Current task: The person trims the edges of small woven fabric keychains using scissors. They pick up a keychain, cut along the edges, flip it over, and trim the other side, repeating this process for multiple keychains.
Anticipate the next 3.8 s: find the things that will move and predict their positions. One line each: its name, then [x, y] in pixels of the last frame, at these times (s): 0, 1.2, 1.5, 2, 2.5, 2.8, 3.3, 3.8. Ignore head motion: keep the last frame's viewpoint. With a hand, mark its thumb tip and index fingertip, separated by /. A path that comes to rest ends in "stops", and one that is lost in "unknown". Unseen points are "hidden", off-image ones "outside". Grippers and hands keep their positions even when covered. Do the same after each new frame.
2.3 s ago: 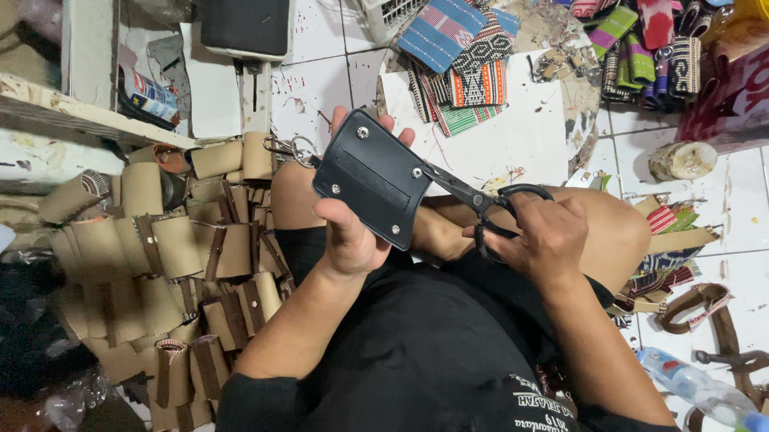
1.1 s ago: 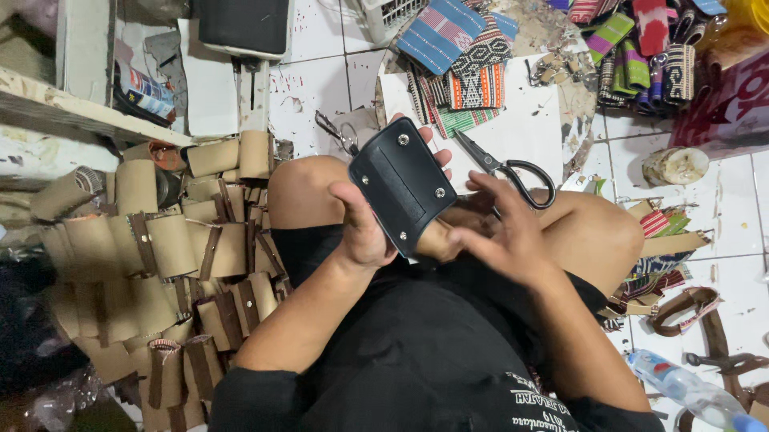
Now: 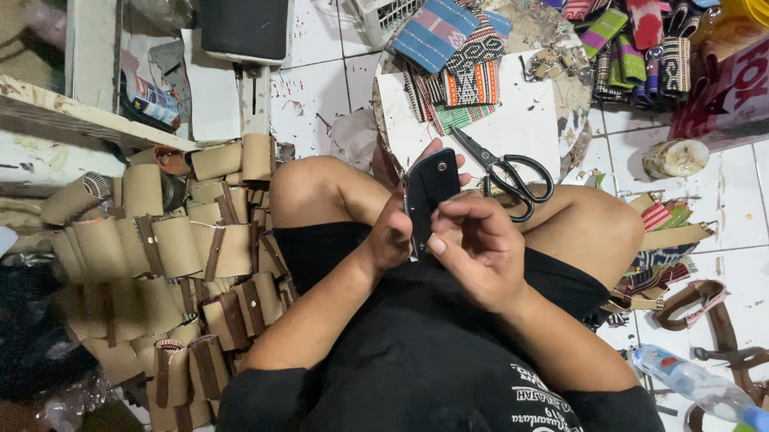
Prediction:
left hand: [390, 229]/[437, 147] [403, 171]/[398, 159] [409, 175]/[403, 162] [426, 176]/[422, 161] [428, 175]/[422, 175] [435, 174]/[426, 168] [426, 153]/[430, 166] [432, 164]/[435, 154]
right hand: [436, 243]/[446, 206] [464, 209]/[485, 191] [463, 216]/[476, 190] [461, 219]/[479, 210] [460, 222]/[473, 213] [462, 218]/[472, 190] [451, 210]/[455, 193] [451, 217]/[450, 203]

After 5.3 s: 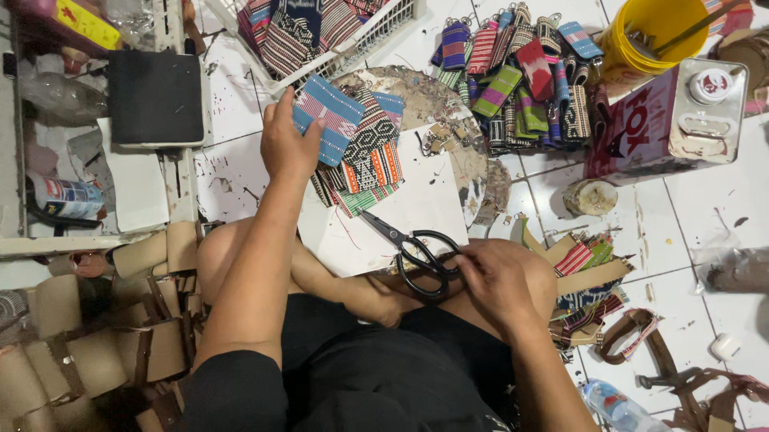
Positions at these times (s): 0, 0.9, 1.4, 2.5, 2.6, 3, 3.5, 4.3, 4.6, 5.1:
black scissors: [408, 246] [366, 339] [345, 379] [411, 305] [414, 300] [422, 286] [419, 268] [417, 277] [432, 278] [371, 303]
blue woven keychain with red-white striped band: [327, 119] [301, 271] [301, 271] [333, 261] [330, 262] [343, 274] [360, 331] [314, 307] [287, 292] [298, 309]
left hand: [323, 124]/[291, 91] [358, 311]/[373, 308] [321, 336]/[323, 321] [325, 256]/[314, 236] [319, 249]/[316, 242] [295, 268]/[301, 263] [342, 351]/[341, 298] [297, 325]/[307, 300] [275, 316]/[277, 282] [294, 340]/[295, 312]
right hand: [455, 257]/[458, 248] [368, 360]/[362, 351] [351, 409]/[362, 395] [420, 334]/[395, 305] [421, 324]/[398, 298] [380, 313]/[394, 277] [379, 323]/[390, 282] [366, 314]/[379, 284] [381, 300]/[404, 272] [354, 324]/[393, 297]

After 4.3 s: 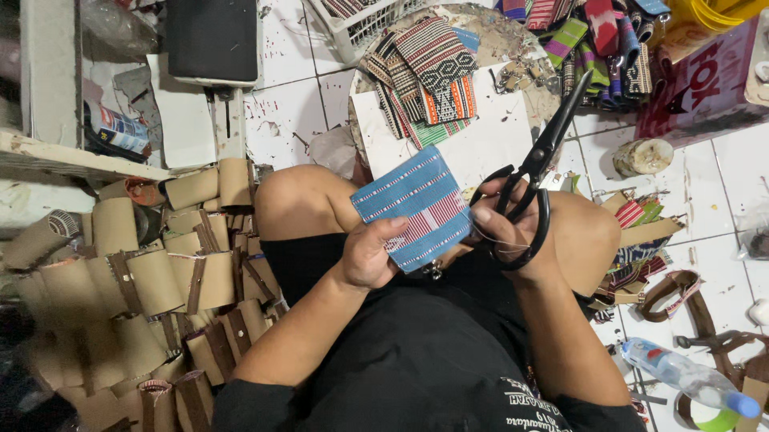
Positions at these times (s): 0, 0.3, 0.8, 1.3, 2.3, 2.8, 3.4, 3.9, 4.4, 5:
black scissors: [535, 170] [547, 175] [482, 199] [477, 203] [479, 213] [513, 194] [516, 174] [490, 180] [480, 216] [478, 216]
blue woven keychain with red-white striped band: [412, 210] [392, 189] [403, 206] [413, 211] [410, 219] [404, 209] [422, 202] [402, 219] [357, 186] [377, 191]
left hand: [406, 218]/[416, 194] [387, 206]/[392, 171] [403, 231]/[409, 201] [422, 239]/[435, 216] [414, 266]/[431, 194] [401, 243]/[413, 203] [430, 227]/[450, 219] [396, 297]/[422, 155] [327, 226]/[358, 124] [376, 240]/[379, 131]
right hand: [474, 212]/[484, 187] [485, 202]/[509, 176] [461, 221]/[502, 196] [465, 226]/[497, 210] [475, 238]/[498, 207] [470, 235]/[477, 197] [458, 219]/[471, 192] [441, 227]/[447, 201] [458, 249]/[501, 223] [468, 249]/[501, 218]

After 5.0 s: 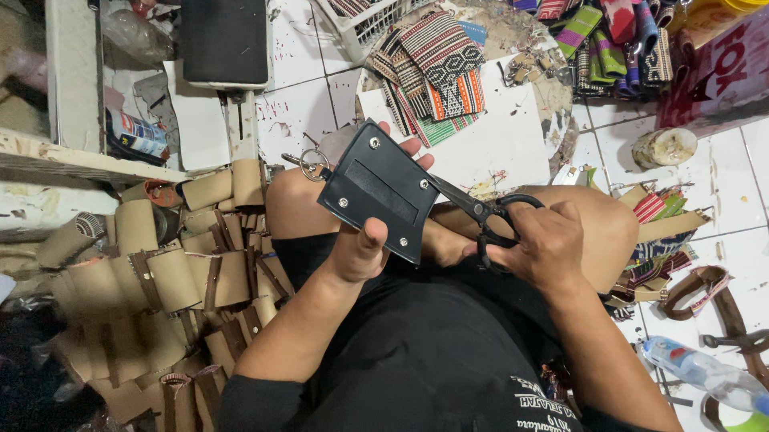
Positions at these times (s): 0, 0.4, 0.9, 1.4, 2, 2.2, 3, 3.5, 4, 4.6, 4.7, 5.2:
black scissors: [483, 214] [481, 214] [512, 203] [469, 219] [455, 234] [457, 232] [466, 229] [471, 236] [478, 246] [478, 254] stops
blue woven keychain with red-white striped band: [377, 191] [379, 189] [378, 190] [393, 200] [404, 196] [404, 198] [407, 193] [402, 192] [385, 189] [374, 194] stops
left hand: [373, 240]/[379, 131] [372, 230]/[381, 130] [384, 244]/[384, 134] [396, 180]/[383, 151] [430, 189]/[383, 163] [432, 187]/[384, 164] [433, 188]/[387, 163] [431, 195]/[379, 163] [416, 196]/[363, 146] [409, 211]/[364, 145] [410, 215]/[369, 142] [411, 216]/[371, 144]
right hand: [473, 246]/[507, 215] [473, 249]/[506, 217] [491, 239]/[501, 205] [467, 271]/[444, 207] [448, 280]/[435, 254] [449, 280]/[441, 257] [456, 277]/[453, 258] [464, 284]/[463, 262] [476, 303]/[477, 272] [483, 309]/[486, 282] stops

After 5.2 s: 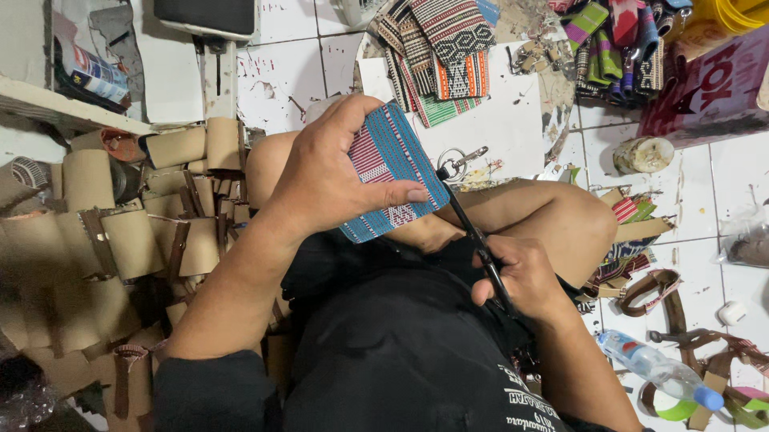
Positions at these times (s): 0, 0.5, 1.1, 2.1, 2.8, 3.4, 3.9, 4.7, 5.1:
black scissors: [477, 244] [467, 245] [523, 188] [489, 186] [398, 192] [296, 228] [313, 228] [320, 200] [337, 154]
blue woven keychain with red-white striped band: [387, 172] [383, 168] [405, 215] [391, 232] [288, 210] [248, 210] [275, 209] [272, 185] [288, 131]
round worn work board with white paper: [466, 84] [466, 84] [466, 84] [466, 84] [466, 84] [466, 89] [452, 84] [418, 69] [419, 62]
left hand: [424, 197]/[388, 114] [416, 185]/[384, 116] [434, 189]/[426, 183] [362, 207]/[385, 189] [309, 216]/[327, 210] [268, 218]/[265, 203] [293, 218]/[288, 200] [293, 193]/[282, 172] [315, 151]/[304, 135]
right hand: [479, 294]/[483, 271] [457, 277]/[468, 260] [460, 243]/[471, 205] [433, 232]/[449, 205] [381, 219]/[402, 191] [556, 88]/[566, 80] [546, 85]/[540, 105] [506, 59]/[521, 58] [484, 64]/[492, 68]

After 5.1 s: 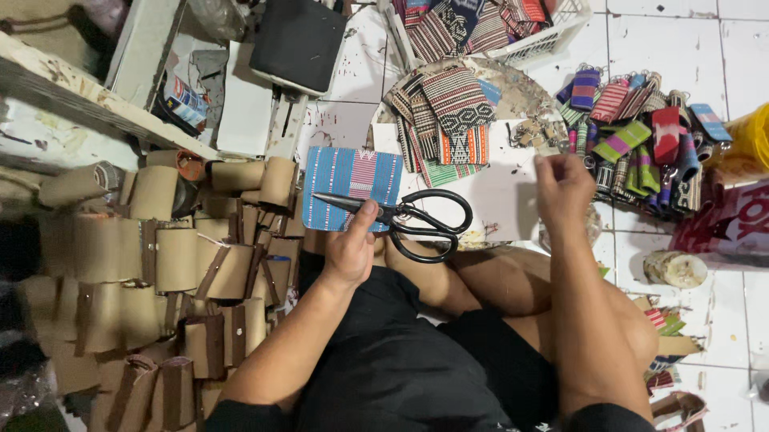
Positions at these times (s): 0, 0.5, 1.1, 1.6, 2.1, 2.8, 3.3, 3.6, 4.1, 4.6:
black scissors: [392, 217] [430, 214] [545, 169] [554, 167] [495, 189] [500, 217] [502, 221] [500, 220] [502, 222] [492, 225]
blue woven keychain with red-white striped band: [352, 190] [397, 167] [433, 208] [431, 200] [423, 197] [431, 205] [440, 208] [438, 208] [435, 210] [411, 194]
left hand: [373, 212]/[365, 195] [408, 188]/[418, 177] [450, 230]/[456, 207] [438, 214]/[447, 191] [430, 207]/[437, 181] [443, 216]/[438, 189] [445, 217]/[445, 190] [460, 221]/[447, 192] [449, 220]/[451, 199] [420, 216]/[419, 192]
right hand: [537, 161]/[544, 165] [458, 269]/[435, 266] [480, 202]/[495, 180] [548, 214]/[504, 164] [533, 224]/[451, 222] [507, 271]/[458, 234] [505, 267]/[456, 203] [501, 270]/[455, 219] [511, 286]/[479, 246] [506, 292]/[477, 250]

